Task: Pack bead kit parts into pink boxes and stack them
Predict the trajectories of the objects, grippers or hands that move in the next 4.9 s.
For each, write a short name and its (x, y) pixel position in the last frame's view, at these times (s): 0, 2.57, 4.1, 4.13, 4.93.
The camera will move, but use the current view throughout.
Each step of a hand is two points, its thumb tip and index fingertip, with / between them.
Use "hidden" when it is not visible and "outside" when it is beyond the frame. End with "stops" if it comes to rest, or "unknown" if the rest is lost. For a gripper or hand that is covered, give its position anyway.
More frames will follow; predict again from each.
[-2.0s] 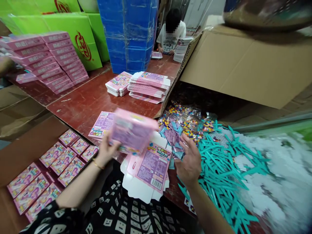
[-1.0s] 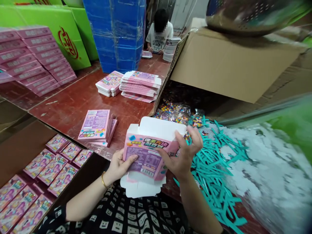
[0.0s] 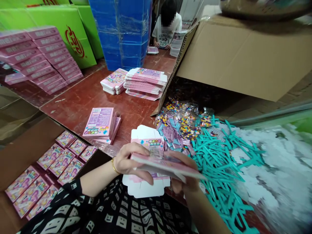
pink bead kit box: (163, 166) (151, 143) hidden hidden (131, 170)
pink bead kit box: (149, 159) (149, 159) (155, 163) (153, 161) (158, 155)
stack of flat pink cartons: (146, 179) (146, 179) (149, 178) (147, 177) (152, 170)
left hand: (150, 186)/(146, 172) (150, 153)/(145, 148) unknown
right hand: (172, 183)/(168, 157) (162, 153)/(158, 145) (162, 171)/(166, 160) (160, 170)/(164, 159) (157, 165)/(158, 151)

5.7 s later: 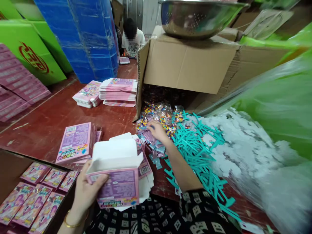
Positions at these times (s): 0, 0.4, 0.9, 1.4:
pink bead kit box: (116, 182) (128, 175) (144, 182) (144, 182)
clear bag of colored beads: hidden hidden (146, 118) (135, 147)
left hand: (107, 169)/(101, 161) (126, 156)/(119, 147) (116, 146)/(128, 142) (131, 140)/(135, 141)
right hand: (147, 125)/(146, 127) (145, 133)/(143, 130) (156, 128)/(149, 123) (141, 164)/(138, 159)

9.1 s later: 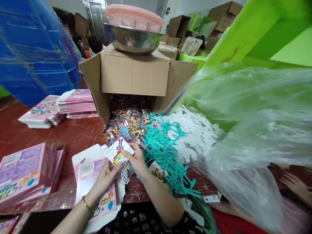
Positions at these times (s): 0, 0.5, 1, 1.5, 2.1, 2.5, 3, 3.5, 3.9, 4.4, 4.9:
pink bead kit box: (96, 189) (96, 189) (96, 189) (96, 189) (96, 189) (96, 189) (96, 189) (96, 189) (93, 201) (103, 201) hidden
clear bag of colored beads: hidden hidden hidden hidden hidden hidden hidden hidden hidden (104, 152) (103, 167)
bead pattern card: (119, 152) (88, 155) (79, 155) (81, 160) (97, 162) (92, 160) (94, 168) (101, 173) (99, 148) (118, 141) (118, 157)
white plastic bead grid: (125, 172) (100, 172) (92, 170) (93, 174) (102, 183) (100, 176) (98, 191) (99, 199) (102, 165) (113, 161) (100, 189)
teal plastic tool: hidden hidden hidden hidden (117, 186) (129, 174) (114, 167) (102, 174) (95, 151) (115, 140) (131, 160)
right hand: (121, 150)/(126, 145) (165, 123)/(166, 123) (163, 129)/(166, 129) unknown

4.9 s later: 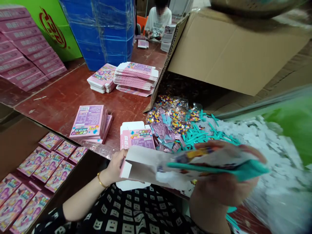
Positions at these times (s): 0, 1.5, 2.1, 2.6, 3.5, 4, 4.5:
pink bead kit box: (88, 121) (88, 121) (88, 121) (88, 121) (88, 121) (86, 134) (86, 138)
pink bead kit box: hidden (143, 158) (144, 158) (140, 155) (80, 113) (85, 120) (86, 120)
pink bead kit box: (138, 140) (138, 140) (138, 140) (138, 140) (132, 159) (128, 151) (128, 151)
teal plastic tool: (219, 169) (145, 158) hidden hidden hidden hidden hidden
right hand: (213, 166)/(223, 145) (161, 161)/(163, 159) (152, 171)/(150, 162) (156, 162)/(148, 157) (147, 147)/(151, 133) unknown

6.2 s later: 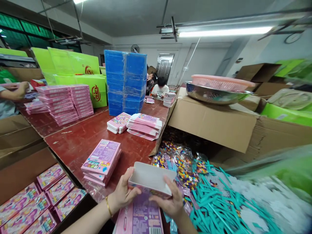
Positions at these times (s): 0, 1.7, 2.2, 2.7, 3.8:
pink bead kit box: (152, 182) (148, 197) (143, 226) (140, 220) (147, 209)
right hand: (151, 200)/(162, 178) (184, 232)/(172, 218) (177, 163)/(178, 165) (160, 176)/(159, 174) (174, 199)/(175, 206)

